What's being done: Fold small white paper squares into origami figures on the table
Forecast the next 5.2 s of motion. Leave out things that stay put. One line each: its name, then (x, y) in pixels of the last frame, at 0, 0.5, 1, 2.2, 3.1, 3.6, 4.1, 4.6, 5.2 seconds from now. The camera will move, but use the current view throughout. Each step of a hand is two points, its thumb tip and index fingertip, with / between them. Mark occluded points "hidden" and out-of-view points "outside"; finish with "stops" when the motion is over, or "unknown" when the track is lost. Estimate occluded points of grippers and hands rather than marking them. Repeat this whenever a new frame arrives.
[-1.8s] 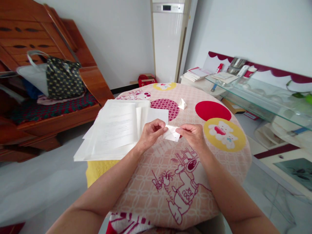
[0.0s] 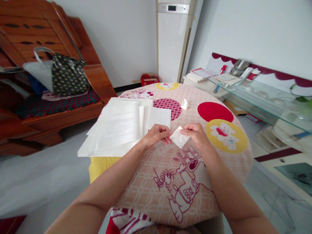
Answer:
small folded white paper: (179, 137) (179, 139) (176, 140) (177, 140) (173, 140) (171, 137) (171, 137) (172, 133) (174, 135)
left hand: (175, 133)/(172, 137) (172, 140)/(169, 141) (176, 141)/(175, 142) (174, 137)/(173, 138) (175, 138)/(173, 140) (173, 137)/(172, 138) (173, 137)/(171, 138) (173, 132)/(172, 132) (174, 130)/(169, 133)
right hand: (180, 132)/(184, 135) (178, 134)/(182, 136) (175, 134)/(179, 137) (176, 133)/(180, 136) (175, 140)/(174, 140) (177, 138)/(177, 140) (178, 137)/(180, 140) (175, 131)/(176, 134) (174, 134)/(175, 136)

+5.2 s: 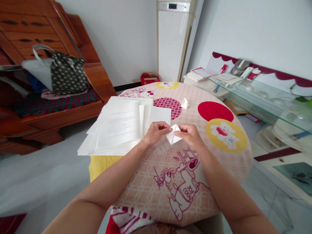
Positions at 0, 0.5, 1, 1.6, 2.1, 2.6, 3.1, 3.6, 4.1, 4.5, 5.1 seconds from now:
small folded white paper: (174, 134) (175, 130) (173, 136) (172, 142) (172, 141) (173, 141) (172, 141) (172, 141) (176, 142) stops
left hand: (174, 129)/(169, 132) (173, 127)/(169, 129) (170, 135)/(172, 136) (166, 146)/(167, 148) (169, 142)/(166, 145) (167, 141)/(165, 144) (167, 140)/(164, 143) (167, 141)/(166, 141) (168, 142)/(176, 148) stops

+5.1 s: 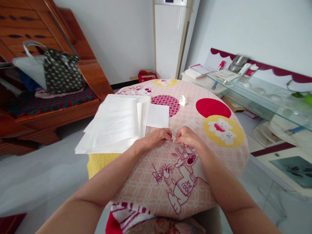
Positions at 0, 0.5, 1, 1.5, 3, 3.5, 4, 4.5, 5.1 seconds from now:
small folded white paper: (174, 138) (174, 139) (168, 137) (167, 138) (174, 136) (168, 123) (169, 125) stops
left hand: (166, 139)/(173, 145) (167, 138)/(173, 142) (163, 138)/(169, 136) (163, 138)/(168, 137) (169, 139)/(175, 130) (166, 122)/(166, 120) (168, 124)/(167, 123) stops
right hand: (175, 142)/(178, 142) (178, 141)/(177, 140) (168, 140)/(171, 141) (165, 140)/(168, 140) (175, 129)/(175, 134) (175, 121)/(174, 127) (172, 124)/(170, 128) (172, 124)/(170, 128) (172, 127)/(170, 128)

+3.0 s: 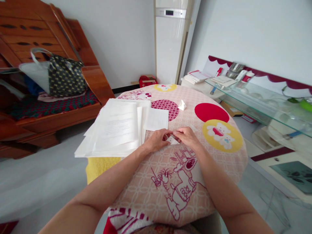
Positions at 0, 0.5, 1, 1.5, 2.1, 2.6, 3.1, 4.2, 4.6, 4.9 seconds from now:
small folded white paper: (173, 140) (167, 127) (169, 129) (169, 128) (170, 130) (171, 131) (170, 132) (167, 135) (169, 133) (168, 133)
left hand: (168, 143)/(174, 134) (166, 126)/(165, 124) (167, 128)/(166, 128) (167, 129)/(166, 128) (167, 128)/(166, 128) (169, 128)/(169, 129) (169, 125)/(171, 134) (169, 130)/(169, 136) (172, 131)/(172, 136) (172, 132)/(172, 135)
right hand: (174, 133)/(175, 138) (174, 126)/(174, 132) (171, 129)/(169, 132) (171, 128)/(169, 132) (171, 131)/(169, 132) (172, 133)/(169, 133) (174, 133)/(166, 129) (171, 130)/(171, 134) stops

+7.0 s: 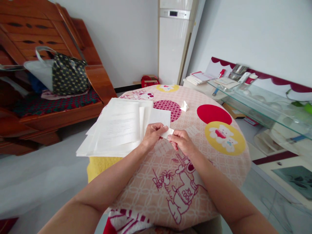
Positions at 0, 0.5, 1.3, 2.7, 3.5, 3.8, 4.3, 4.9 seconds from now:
small folded white paper: (168, 133) (166, 136) (172, 130) (172, 142) stops
left hand: (170, 127)/(164, 135) (171, 130)/(166, 135) (171, 129)/(164, 137) (171, 138)/(170, 140) (171, 150)/(172, 146) (171, 148)/(172, 145) (170, 141)/(169, 145) (170, 141)/(170, 142)
right hand: (168, 136)/(170, 142) (166, 139)/(169, 144) (172, 134)/(174, 139) (175, 140)/(180, 144) (181, 148)/(177, 145) (179, 148)/(176, 145) (178, 142)/(180, 145) (178, 142)/(179, 143)

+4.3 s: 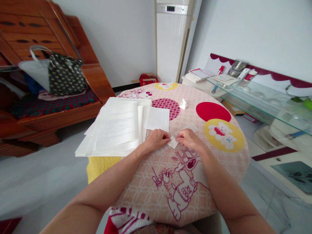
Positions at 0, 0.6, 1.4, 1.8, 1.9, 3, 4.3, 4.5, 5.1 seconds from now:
small folded white paper: (174, 142) (173, 143) (174, 144) (174, 144) (174, 144) (173, 141) (170, 133) stops
left hand: (169, 140)/(168, 143) (169, 140)/(169, 140) (168, 144)/(169, 141) (166, 143)/(170, 140) (168, 141)/(172, 140) (171, 140)/(171, 138) (171, 131)/(169, 127) (171, 130)/(169, 127) (170, 135)/(169, 133)
right hand: (177, 140)/(180, 144) (177, 140)/(178, 142) (176, 141)/(176, 142) (177, 141)/(176, 142) (177, 141)/(176, 142) (175, 135)/(178, 141) (168, 137)/(168, 139) (168, 137)/(170, 139) (176, 136)/(178, 137)

